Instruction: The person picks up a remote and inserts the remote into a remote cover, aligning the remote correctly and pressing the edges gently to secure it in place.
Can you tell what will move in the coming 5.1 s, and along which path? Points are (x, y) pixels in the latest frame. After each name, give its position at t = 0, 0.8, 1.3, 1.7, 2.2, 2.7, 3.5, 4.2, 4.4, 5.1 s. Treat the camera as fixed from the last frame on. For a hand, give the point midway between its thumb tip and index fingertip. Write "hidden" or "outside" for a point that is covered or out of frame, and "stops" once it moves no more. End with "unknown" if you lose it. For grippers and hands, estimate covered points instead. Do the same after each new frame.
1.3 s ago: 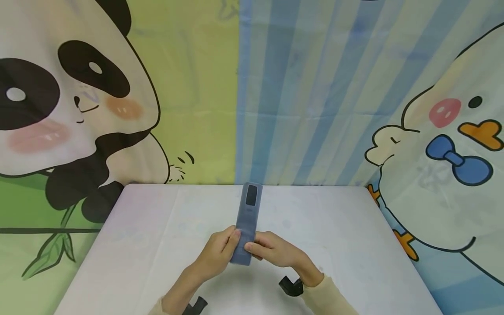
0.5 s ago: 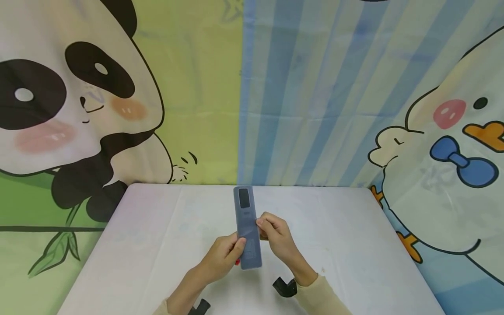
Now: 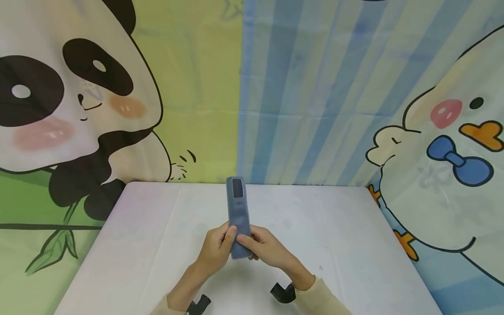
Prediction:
remote control in translucent blue-gray cover: (239, 218) (236, 228) (241, 228) (241, 227) (240, 231) (235, 230) (237, 230) (238, 237) stops
left hand: (234, 237) (222, 239) (224, 234) (225, 225) (226, 225) (218, 223) (218, 212) (217, 216) (226, 217) (243, 226)
right hand: (236, 239) (235, 253) (239, 255) (240, 254) (240, 255) (236, 256) (237, 256) (241, 266) (239, 264) (250, 229)

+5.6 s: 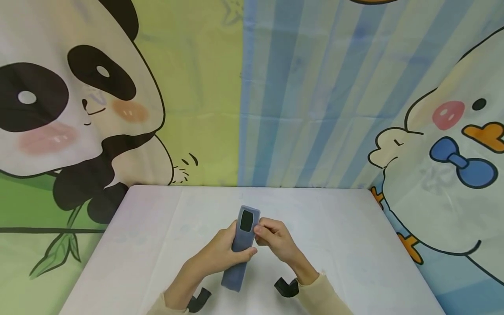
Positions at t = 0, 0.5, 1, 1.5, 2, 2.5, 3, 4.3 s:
remote control in translucent blue-gray cover: (241, 249) (245, 242) (246, 248) (241, 236) (237, 229) (242, 233) (242, 242) (249, 236)
left hand: (252, 241) (254, 234) (257, 238) (248, 225) (243, 218) (245, 220) (236, 217) (239, 233)
right hand: (256, 235) (257, 230) (264, 220) (254, 234) (247, 254) (244, 247) (244, 255) (254, 229)

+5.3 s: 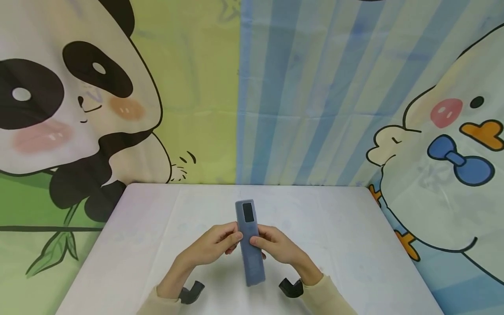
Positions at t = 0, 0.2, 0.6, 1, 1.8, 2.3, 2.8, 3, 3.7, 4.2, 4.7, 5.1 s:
remote control in translucent blue-gray cover: (250, 242) (250, 250) (249, 251) (245, 255) (240, 251) (248, 236) (245, 250) (243, 249) (247, 244) (247, 245) (247, 239) (247, 237)
left hand: (235, 243) (233, 245) (235, 247) (232, 241) (232, 231) (247, 242) (243, 257) (243, 257) (249, 250) (252, 253) (252, 244) (251, 241)
right hand: (246, 241) (248, 250) (245, 249) (242, 254) (238, 252) (254, 234) (257, 247) (257, 244) (257, 228) (259, 230) (255, 225) (251, 234)

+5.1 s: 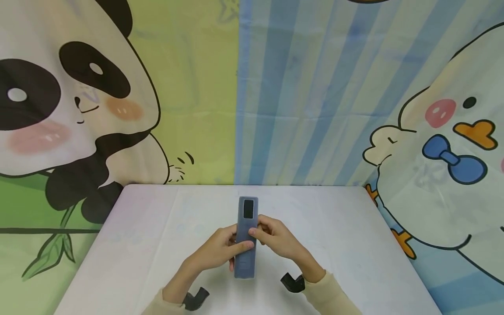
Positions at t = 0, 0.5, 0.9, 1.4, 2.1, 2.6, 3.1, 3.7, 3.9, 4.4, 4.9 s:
remote control in translucent blue-gray cover: (247, 237) (251, 231) (252, 224) (254, 220) (252, 228) stops
left hand: (250, 241) (237, 243) (240, 239) (240, 229) (241, 224) (243, 227) (244, 226) (247, 228) (247, 227) (246, 221) (244, 224)
right hand: (250, 234) (255, 230) (254, 224) (253, 225) (254, 229) (253, 231) (259, 223) (257, 222) (257, 222) (256, 218) (253, 221)

